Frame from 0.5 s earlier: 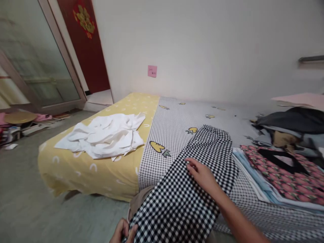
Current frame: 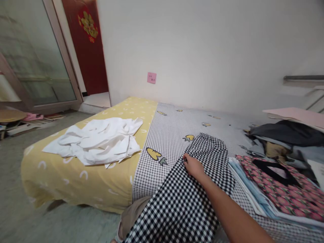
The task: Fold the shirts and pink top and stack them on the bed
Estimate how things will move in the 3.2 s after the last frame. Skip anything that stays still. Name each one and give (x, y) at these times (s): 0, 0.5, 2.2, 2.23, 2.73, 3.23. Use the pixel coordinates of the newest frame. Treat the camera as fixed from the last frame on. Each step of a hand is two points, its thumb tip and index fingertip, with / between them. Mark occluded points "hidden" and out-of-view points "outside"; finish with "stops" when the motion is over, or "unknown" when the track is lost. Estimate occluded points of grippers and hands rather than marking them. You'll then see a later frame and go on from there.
black-and-white checkered pants: (185, 192) (181, 195) (196, 194) (196, 194) (197, 194) (196, 191)
right hand: (186, 162)/(183, 160) (183, 157)/(183, 151) outside outside outside outside

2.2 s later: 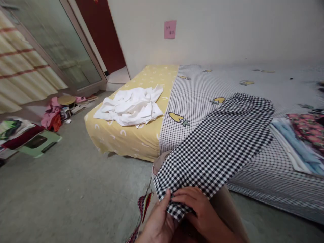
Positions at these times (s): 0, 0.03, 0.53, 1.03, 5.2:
black-and-white checkered pants: (218, 145) (218, 145) (218, 144) (218, 142) (220, 137)
right hand: (183, 209)/(171, 202) (183, 209)/(171, 202) (187, 205)/(176, 190) (190, 190)/(180, 187) (238, 93)/(245, 92)

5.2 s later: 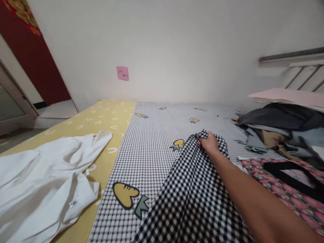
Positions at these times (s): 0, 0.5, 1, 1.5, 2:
black-and-white checkered pants: (195, 199) (178, 223) outside outside outside
right hand: (195, 139)/(199, 136) (192, 191)/(186, 174) (237, 237)/(224, 210) (176, 227)/(170, 203) (176, 228)/(172, 203)

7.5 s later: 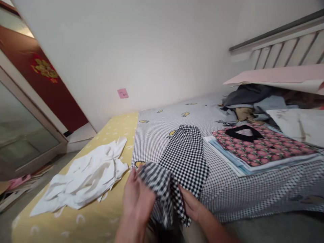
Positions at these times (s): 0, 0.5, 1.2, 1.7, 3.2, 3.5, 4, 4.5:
left hand: (140, 159)/(145, 156) (161, 171)/(163, 166) (156, 186)/(153, 175) (158, 188)/(155, 176) (159, 189)/(155, 177) (159, 189)/(155, 177) (159, 190)/(156, 178) (156, 188)/(151, 178)
right hand: (174, 183)/(164, 184) (181, 184)/(171, 183) (190, 158)/(192, 153) (192, 159)/(195, 153) (201, 147)/(201, 136) (191, 165)/(187, 157) (168, 159)/(167, 153) (179, 177)/(171, 164)

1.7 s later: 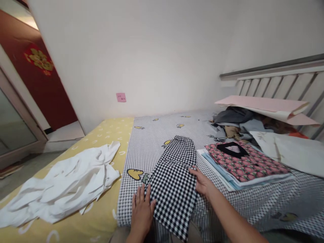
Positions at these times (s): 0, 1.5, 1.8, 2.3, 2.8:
right hand: (187, 170)/(190, 164) (197, 159)/(197, 148) (185, 177)/(182, 169) (164, 169)/(162, 162) (174, 188)/(166, 174)

